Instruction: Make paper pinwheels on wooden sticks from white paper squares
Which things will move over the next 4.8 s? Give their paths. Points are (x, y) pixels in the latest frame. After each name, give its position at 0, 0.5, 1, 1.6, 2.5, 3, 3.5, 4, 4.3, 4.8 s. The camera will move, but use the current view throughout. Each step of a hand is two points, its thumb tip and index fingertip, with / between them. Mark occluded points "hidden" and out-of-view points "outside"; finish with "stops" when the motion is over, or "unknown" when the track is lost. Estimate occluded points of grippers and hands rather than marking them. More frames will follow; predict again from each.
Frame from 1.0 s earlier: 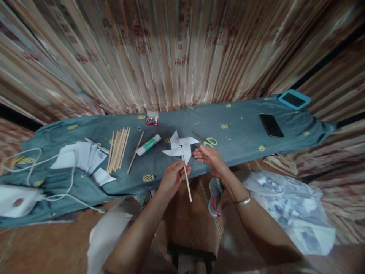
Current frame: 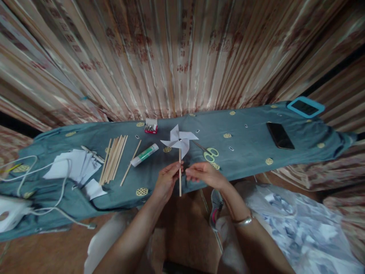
white paper pinwheel on a wooden stick: (180, 145) (195, 153) (195, 152) (194, 152) (193, 150) (191, 150) (190, 149) (199, 154) (197, 153) (195, 151)
left hand: (185, 164)/(184, 163) (195, 173)/(193, 172) (195, 172)/(193, 172) (194, 171)/(192, 171) (193, 170)/(191, 169) (194, 170)/(191, 169) (192, 169)/(190, 169) (198, 174)/(196, 173) (197, 173)/(195, 172) (194, 171)/(193, 170)
right hand: (185, 170)/(187, 175) (201, 145)/(200, 147) (200, 149)/(201, 148) (204, 141)/(202, 149) (202, 149)/(203, 154) (199, 151)/(198, 155) (206, 146)/(204, 154) (211, 143)/(209, 146) (210, 144)/(209, 148) (207, 146)/(208, 150)

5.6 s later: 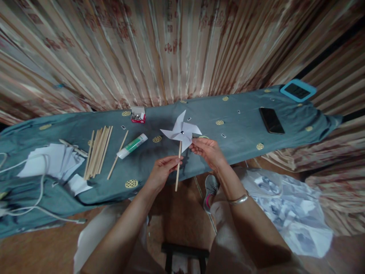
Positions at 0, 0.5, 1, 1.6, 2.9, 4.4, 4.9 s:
white paper pinwheel on a wooden stick: (182, 138) (182, 137) (186, 139) (192, 142) (189, 140) (181, 136) (192, 142)
left hand: (183, 159)/(182, 158) (183, 158)/(182, 158) (185, 161)/(183, 160) (189, 165)/(188, 164) (188, 161)/(186, 160) (182, 157)/(181, 156) (189, 164)/(187, 163)
right hand: (191, 140)/(191, 143) (188, 142)/(187, 147) (210, 128)/(209, 132) (204, 133)/(200, 138) (198, 137)/(196, 144) (204, 134)/(202, 143) (205, 131)/(200, 136)

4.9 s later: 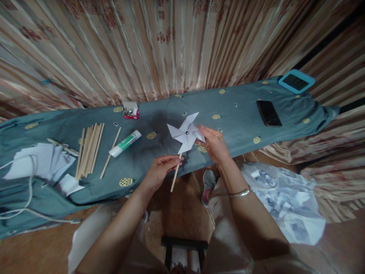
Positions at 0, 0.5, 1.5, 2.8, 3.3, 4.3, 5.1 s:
white paper pinwheel on a wooden stick: (186, 138) (184, 137) (182, 135) (178, 132) (181, 126) (159, 110) (228, 87)
left hand: (183, 160)/(182, 159) (183, 159)/(182, 158) (182, 158)/(181, 156) (181, 155)/(180, 154) (185, 151)/(183, 150) (173, 134)/(173, 135) (177, 144)/(177, 141)
right hand: (199, 125)/(195, 131) (197, 128)/(194, 134) (192, 132)/(191, 137) (182, 136)/(184, 140) (185, 133)/(185, 139) (175, 149)/(175, 151) (233, 111)/(233, 114)

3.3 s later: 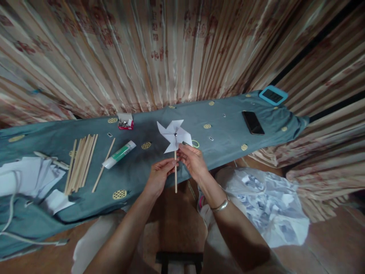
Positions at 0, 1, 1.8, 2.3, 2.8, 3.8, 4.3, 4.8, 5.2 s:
white paper pinwheel on a wooden stick: (176, 139) (156, 125) (216, 101) (220, 102) (220, 102) (218, 104) stops
left hand: (179, 161)/(178, 160) (168, 145)/(168, 146) (172, 154)/(171, 151) (176, 153)/(175, 150) (177, 152)/(176, 150) (157, 172)/(164, 173) unknown
right hand: (179, 145)/(179, 150) (170, 159)/(170, 161) (222, 122)/(223, 124) (226, 121)/(229, 121) (228, 118)/(232, 120) (208, 124)/(209, 120) (128, 178)/(127, 176) (145, 178)/(142, 176) (149, 183)/(143, 180)

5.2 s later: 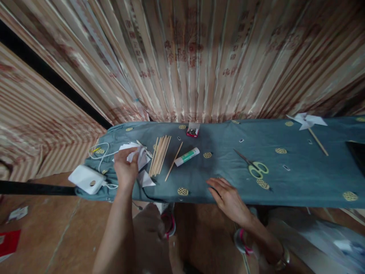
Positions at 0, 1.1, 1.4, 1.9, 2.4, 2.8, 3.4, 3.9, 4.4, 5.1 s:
white paper square: (127, 155) (127, 153) (127, 152) (127, 151) (141, 150) (222, 180) (222, 181) (218, 180) stops
left hand: (139, 151)/(139, 149) (133, 156)/(134, 158) (134, 155)/(133, 159) (132, 154)/(132, 158) (142, 152)/(143, 153) (223, 197)/(226, 196) (218, 195)/(219, 189) (213, 192)/(212, 184) (222, 210)/(226, 190) (222, 209)/(225, 189)
right hand: (210, 188)/(205, 183) (211, 187)/(204, 185) (211, 187)/(204, 185) (211, 187)/(204, 185) (213, 188)/(206, 185) (240, 186)/(232, 174) (229, 184)/(227, 185) (220, 178)/(219, 178) (223, 177)/(221, 178) (220, 175)/(220, 176)

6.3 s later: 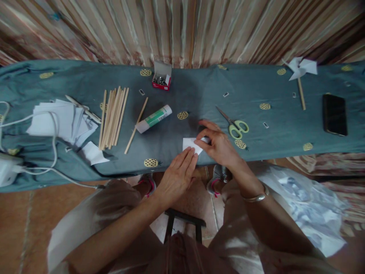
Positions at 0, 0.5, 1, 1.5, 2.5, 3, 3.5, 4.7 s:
white paper square: (190, 146) (191, 146) (189, 146) (191, 144) (192, 146) (192, 148) (192, 148) (211, 119)
left hand: (193, 175)/(199, 156) (192, 173)/(197, 155) (192, 173)/(196, 155) (191, 171)/(196, 155) (176, 178)/(188, 164) (176, 176)/(186, 169) (178, 148)/(179, 138) (195, 119)/(188, 118)
right hand: (196, 141)/(196, 141) (198, 139)/(197, 140) (197, 138)/(195, 140) (194, 145)/(199, 127) (210, 136)/(209, 126) (207, 154)/(198, 140) (195, 160)/(187, 159) (227, 133)/(223, 136)

